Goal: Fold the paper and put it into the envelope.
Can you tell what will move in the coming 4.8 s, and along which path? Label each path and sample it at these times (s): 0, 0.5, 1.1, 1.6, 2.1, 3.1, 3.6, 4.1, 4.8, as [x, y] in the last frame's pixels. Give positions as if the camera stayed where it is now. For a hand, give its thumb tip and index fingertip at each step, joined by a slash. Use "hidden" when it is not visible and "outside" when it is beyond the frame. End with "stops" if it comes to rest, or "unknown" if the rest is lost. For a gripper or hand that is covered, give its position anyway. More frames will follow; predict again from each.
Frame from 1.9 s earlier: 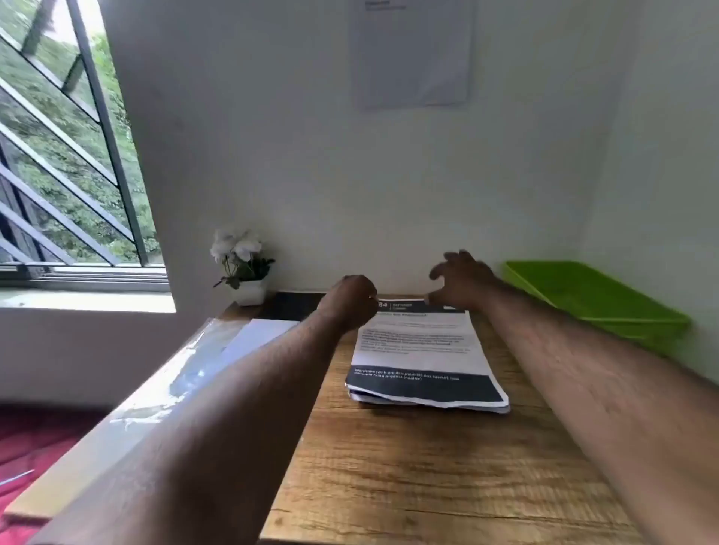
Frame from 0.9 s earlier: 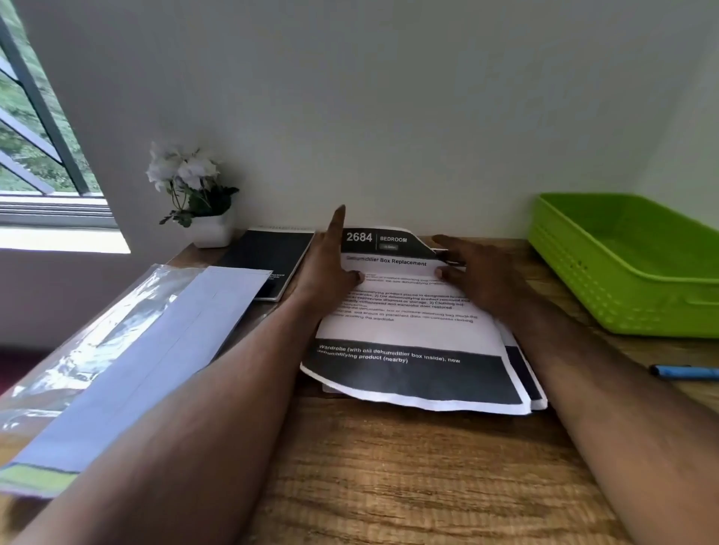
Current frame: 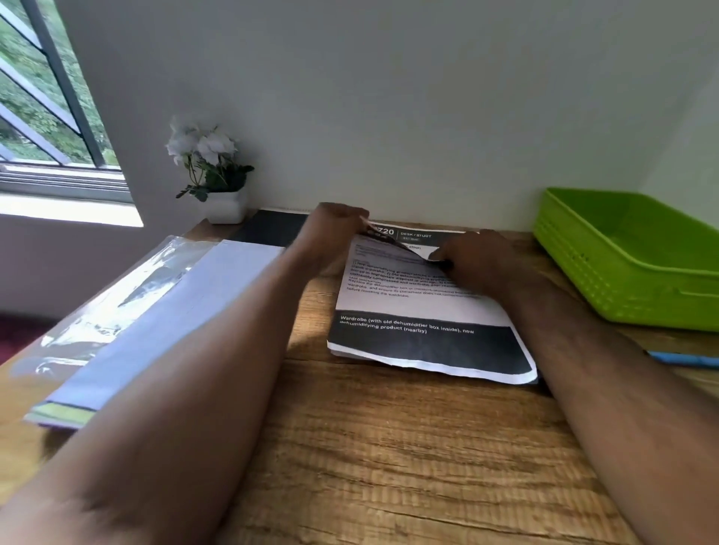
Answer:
printed paper sheet: [421, 306] [430, 303] [416, 309] [424, 296] [417, 286] [412, 300] [427, 287] [427, 290] [412, 287]
left hand: [362, 227]/[371, 217] [411, 269]/[411, 255] [407, 266]/[407, 248] [365, 262]/[359, 249] [372, 238]/[376, 201] [405, 274]/[405, 256] [404, 273]/[402, 252] [414, 279]/[418, 258] [380, 261]/[374, 243]
right hand: [437, 258]/[422, 258] [441, 287]/[436, 261] [424, 268]/[418, 253] [479, 273]/[477, 275] [445, 265]/[445, 221] [414, 272]/[407, 268] [461, 277]/[453, 259] [443, 276]/[431, 266] [428, 262]/[437, 253]

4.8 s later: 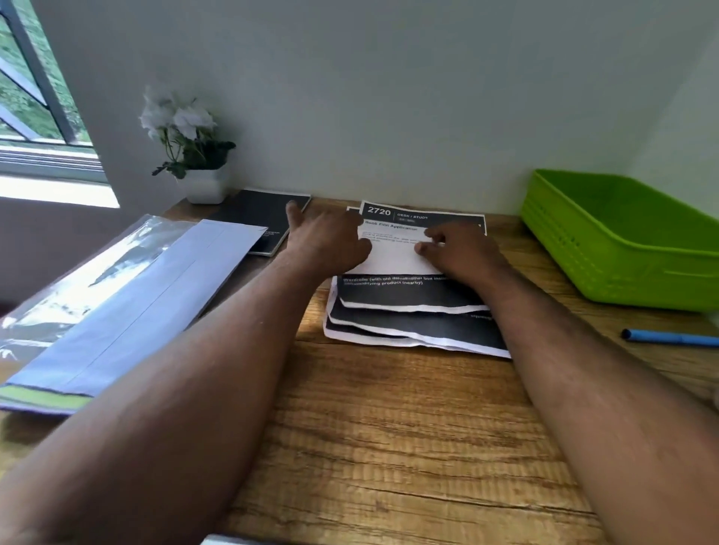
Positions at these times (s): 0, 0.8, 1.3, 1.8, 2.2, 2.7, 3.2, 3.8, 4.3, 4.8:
printed paper sheet: [399, 267] [383, 254] [388, 263] [391, 260] [380, 257] [379, 249] [385, 265] [391, 272] [391, 275] [397, 272]
left hand: [366, 241]/[361, 223] [343, 242]/[357, 240] [380, 250]/[382, 241] [370, 250]/[372, 232] [332, 252]/[337, 245] [336, 234]/[345, 212] [362, 258]/[382, 245] [380, 269]/[380, 244] stops
right hand: [415, 243]/[424, 234] [410, 230]/[408, 228] [395, 250]/[389, 250] [414, 252]/[411, 238] [427, 250]/[424, 240] [417, 246]/[422, 221] [428, 272]/[404, 264] [409, 249]/[401, 251] [410, 260]/[405, 259] [449, 260]/[446, 260]

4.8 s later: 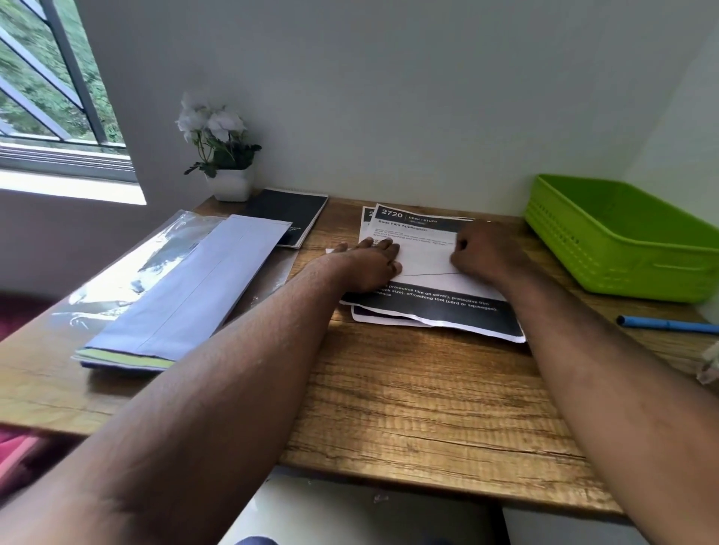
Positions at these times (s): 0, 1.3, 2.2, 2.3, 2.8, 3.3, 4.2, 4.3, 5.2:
printed paper sheet: [418, 261] [387, 256] [378, 243] stops
white envelope: [193, 285] [256, 208] [337, 196] [339, 202] [341, 201] [357, 202] [370, 169] [372, 183] [336, 197]
left hand: [398, 261]/[395, 238] [288, 221]/[237, 181] [338, 152]/[363, 206] [344, 155]/[352, 214] [345, 148]/[362, 194] [362, 150]/[345, 185] [310, 138]/[349, 165] [336, 141]/[369, 160] [277, 141]/[345, 167]
right hand: [461, 254]/[458, 255] [405, 223]/[407, 215] [405, 245]/[385, 198] [409, 239]/[389, 205] [408, 232]/[390, 223] [436, 220]/[415, 198] [432, 225]/[424, 199] [417, 214]/[414, 191] [369, 264]/[374, 251]

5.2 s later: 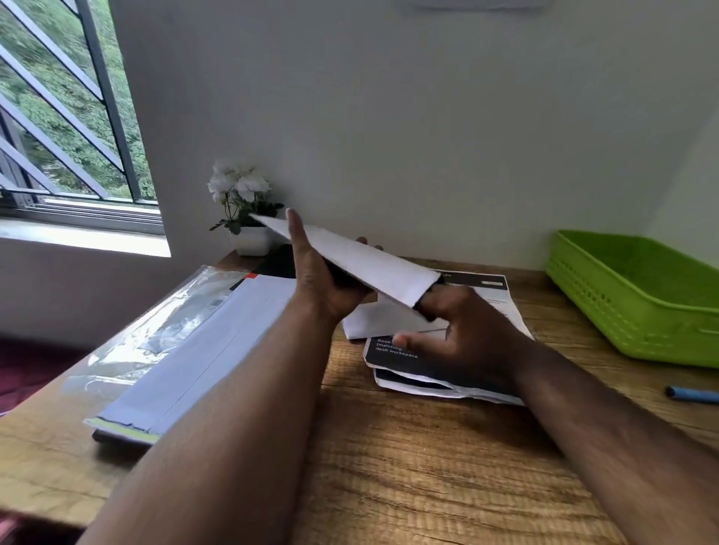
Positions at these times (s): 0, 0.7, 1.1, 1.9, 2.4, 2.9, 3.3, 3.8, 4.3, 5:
printed paper sheet: [388, 320] [388, 320] [388, 320] [426, 314] [423, 334] [419, 340] [425, 246] [431, 258] [412, 272] [411, 288]
white envelope: [357, 261] [383, 256] [375, 247] [343, 254] [331, 252] [326, 247] [304, 245] [300, 246] [302, 249] [312, 258]
left hand: [300, 206]/[364, 227] [394, 213]/[399, 230] [385, 212]/[394, 234] [303, 218]/[359, 227] [301, 217]/[352, 217] [305, 211]/[330, 224] [275, 212]/[298, 226] [270, 211]/[290, 231] [288, 212]/[294, 228] [290, 216]/[318, 231]
right hand: [391, 330]/[395, 314] [370, 362]/[372, 291] [372, 343]/[381, 272] [443, 320]/[454, 291] [438, 318]/[457, 296] [419, 349]/[423, 281] [476, 260]/[458, 244] [484, 264]/[466, 251] [466, 276]/[444, 257] [459, 292]/[453, 263]

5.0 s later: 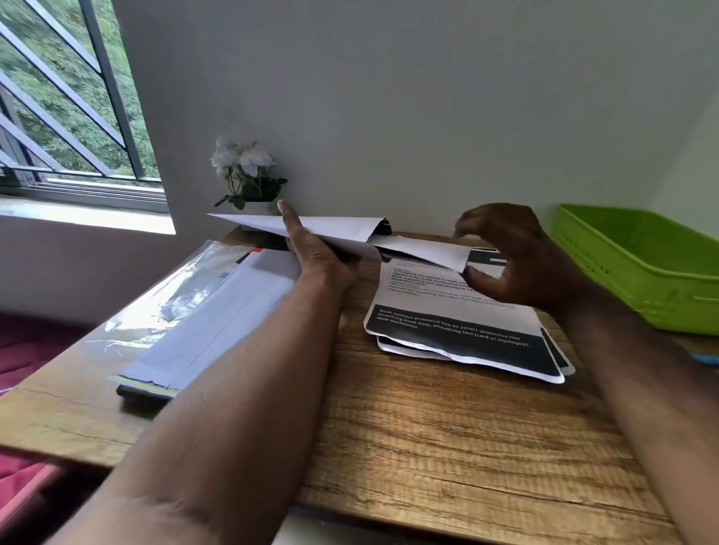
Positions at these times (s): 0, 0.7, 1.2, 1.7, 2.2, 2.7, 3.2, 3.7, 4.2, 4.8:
printed paper sheet: [416, 249] [396, 247] hidden hidden hidden hidden hidden hidden hidden hidden
white envelope: [317, 230] [334, 230] [369, 223] [409, 265] [401, 255] [419, 254] [419, 256] [407, 251] [466, 200] [432, 288]
left hand: [295, 188]/[322, 205] [308, 196]/[354, 198] [348, 191]/[401, 210] [395, 256]/[371, 249] [440, 302]/[416, 286] [444, 299]/[441, 298] [464, 297]/[462, 286] [441, 277]/[450, 285] [408, 160]/[413, 149] [362, 266]/[353, 252]
right hand: [461, 261]/[455, 233] [415, 258]/[409, 246] [392, 304]/[423, 283] [438, 305]/[436, 276] [433, 305]/[437, 299] [472, 296]/[483, 293] [472, 291]/[485, 292] [471, 299]/[453, 286] [496, 243]/[531, 195] [477, 284]/[474, 269]

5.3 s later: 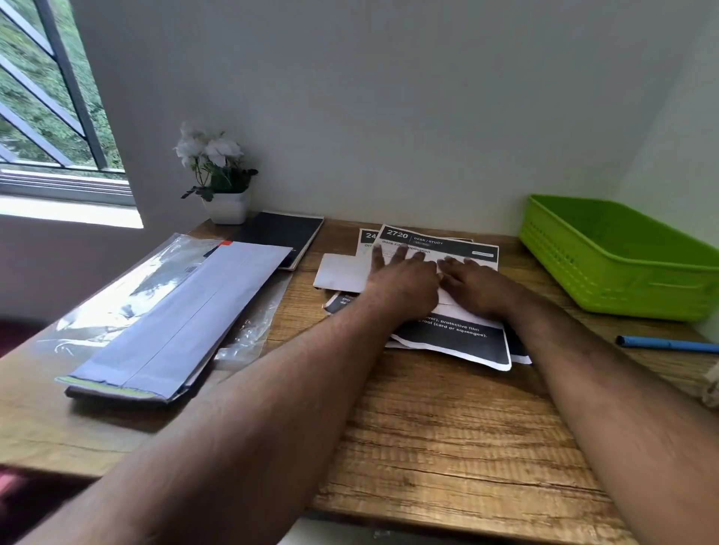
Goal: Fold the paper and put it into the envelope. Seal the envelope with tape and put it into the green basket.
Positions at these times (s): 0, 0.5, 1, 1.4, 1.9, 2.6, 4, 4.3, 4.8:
white envelope: [388, 275] [383, 277] [398, 287] [417, 287] stops
roll of clear tape: [711, 385] [711, 385] [711, 385] [711, 385] outside [458, 213] [435, 255] [430, 260] [419, 252]
left hand: [435, 277]/[433, 256] [440, 281]/[421, 259] [390, 272]/[363, 248] [392, 269]/[373, 250] [495, 309]/[499, 270] [464, 223]/[434, 182] [435, 247]/[441, 184] [423, 247]/[444, 194] [407, 238]/[416, 187]
right hand: [437, 274]/[437, 258] [437, 274]/[435, 258] [439, 274]/[436, 259] [465, 267]/[467, 267] [707, 401]/[679, 337] [449, 235]/[460, 195] [451, 248]/[451, 235] [448, 253]/[451, 247] [447, 246]/[454, 239]

